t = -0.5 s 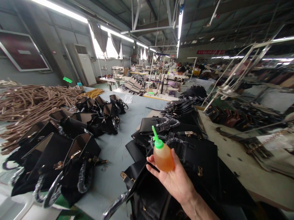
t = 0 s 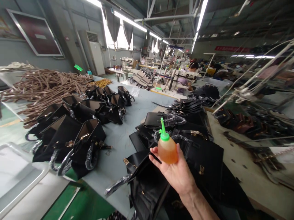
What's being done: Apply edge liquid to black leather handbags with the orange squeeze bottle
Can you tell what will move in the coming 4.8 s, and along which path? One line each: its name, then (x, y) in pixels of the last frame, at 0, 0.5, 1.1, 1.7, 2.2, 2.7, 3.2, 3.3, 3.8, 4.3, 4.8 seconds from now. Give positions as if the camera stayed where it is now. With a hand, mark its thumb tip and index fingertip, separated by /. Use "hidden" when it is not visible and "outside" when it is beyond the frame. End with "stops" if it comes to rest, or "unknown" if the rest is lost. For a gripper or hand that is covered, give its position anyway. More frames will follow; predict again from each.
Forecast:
orange squeeze bottle with green nozzle: (167, 149) (167, 146) (173, 142) (175, 144) (168, 140) (170, 139) (167, 141) (166, 140) (166, 142) (164, 144) (177, 144)
black leather handbag with plaid sides: (151, 185) (151, 185) (152, 190) (152, 187) (150, 184) (138, 184) (135, 186) (135, 184) (139, 179) (140, 170) (142, 167)
right hand: (178, 142)/(162, 143) (178, 139)/(163, 140) (179, 137)/(165, 138) (179, 142)/(165, 140) (177, 135)/(164, 135) (181, 135)/(166, 134) (177, 136)/(162, 136) (177, 136)/(163, 135) (176, 137)/(162, 136) (174, 138)/(161, 137) (187, 139)/(172, 136)

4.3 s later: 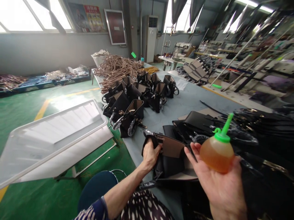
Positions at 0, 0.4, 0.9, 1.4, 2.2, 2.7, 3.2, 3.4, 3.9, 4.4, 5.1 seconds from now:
orange squeeze bottle with green nozzle: (217, 153) (238, 162) (228, 182) (229, 167) (224, 162) (221, 163) (221, 160) (216, 154) (220, 160) (217, 164) (214, 172)
black leather handbag with plaid sides: (169, 160) (174, 159) (145, 168) (136, 176) (136, 181) (136, 183) (137, 181) (137, 182) (139, 182) (139, 183) (138, 185)
left hand: (160, 144)/(155, 141) (156, 138)/(156, 134) (155, 133)/(153, 135) (148, 149)/(149, 152) (151, 153)/(149, 155) stops
right hand: (240, 154)/(214, 143) (266, 167)/(233, 150) (244, 178)/(221, 169) (228, 172)/(232, 153) (221, 169)/(228, 148) (220, 172)/(224, 147) (217, 165)/(221, 145) (213, 158)/(217, 139) (218, 162)/(217, 143) (215, 169)/(214, 148) (212, 178)/(208, 155)

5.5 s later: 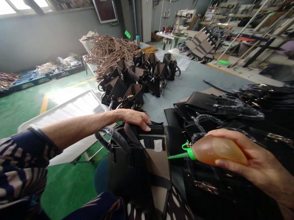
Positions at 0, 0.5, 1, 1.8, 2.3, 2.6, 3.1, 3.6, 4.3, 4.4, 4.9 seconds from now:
orange squeeze bottle with green nozzle: (216, 151) (213, 158) (211, 165) (206, 154) (202, 146) (202, 144) (199, 141) (198, 142) (195, 144) stops
black leather handbag with plaid sides: (140, 165) (141, 165) (141, 163) (140, 140) (140, 133) (142, 130) stops
left hand: (151, 133)/(150, 136) (151, 133)/(150, 136) (150, 133)/(150, 136) (151, 119)/(149, 122) (150, 114)/(140, 117) (149, 114)/(142, 118) (147, 116)/(143, 120) (146, 116)/(143, 119) (143, 118)/(144, 119) (143, 118)/(143, 119) (139, 119)/(141, 119)
right hand: (213, 156)/(211, 136) (211, 165)/(205, 143) (209, 172)/(202, 151) (202, 157)/(200, 139) (199, 147)/(200, 134) (201, 143)/(202, 132) (197, 141)/(200, 130) (195, 143)/(199, 131) (191, 144)/(194, 133) stops

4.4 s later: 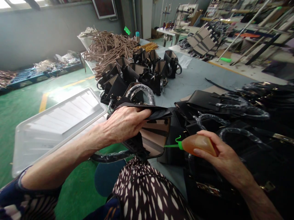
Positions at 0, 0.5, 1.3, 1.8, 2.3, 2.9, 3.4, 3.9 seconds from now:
orange squeeze bottle with green nozzle: (198, 145) (197, 146) (200, 148) (202, 148) (200, 150) (198, 153) (196, 155) (193, 157)
left hand: (144, 119)/(144, 120) (140, 120)/(142, 120) (138, 122)/(144, 119) (137, 124)/(140, 125) (138, 124)/(143, 121) stops
right hand: (194, 147)/(196, 134) (193, 148)/(196, 135) (199, 147)/(200, 137) (201, 144)/(202, 138) (199, 145)/(201, 141) (197, 149)/(198, 142) (195, 151)/(196, 143) (192, 152)/(193, 142)

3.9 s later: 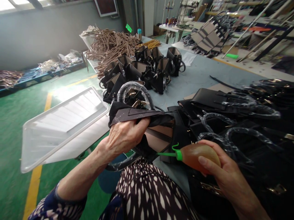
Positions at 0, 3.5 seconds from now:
orange squeeze bottle with green nozzle: (198, 158) (230, 129)
left hand: (142, 123)/(147, 118) (136, 131)/(146, 131)
right hand: (198, 153)/(198, 142) (235, 129)/(217, 121)

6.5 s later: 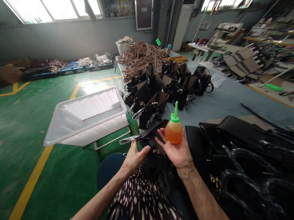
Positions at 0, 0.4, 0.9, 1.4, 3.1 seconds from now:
orange squeeze bottle with green nozzle: (174, 131) (183, 131) (192, 134) (188, 133) hidden
black leather handbag with plaid sides: (154, 152) (154, 151) (155, 151) (159, 148) (137, 161)
right hand: (183, 128)/(171, 127) (195, 128)/(179, 126) (205, 132)/(188, 128) (201, 130)/(186, 126) unknown

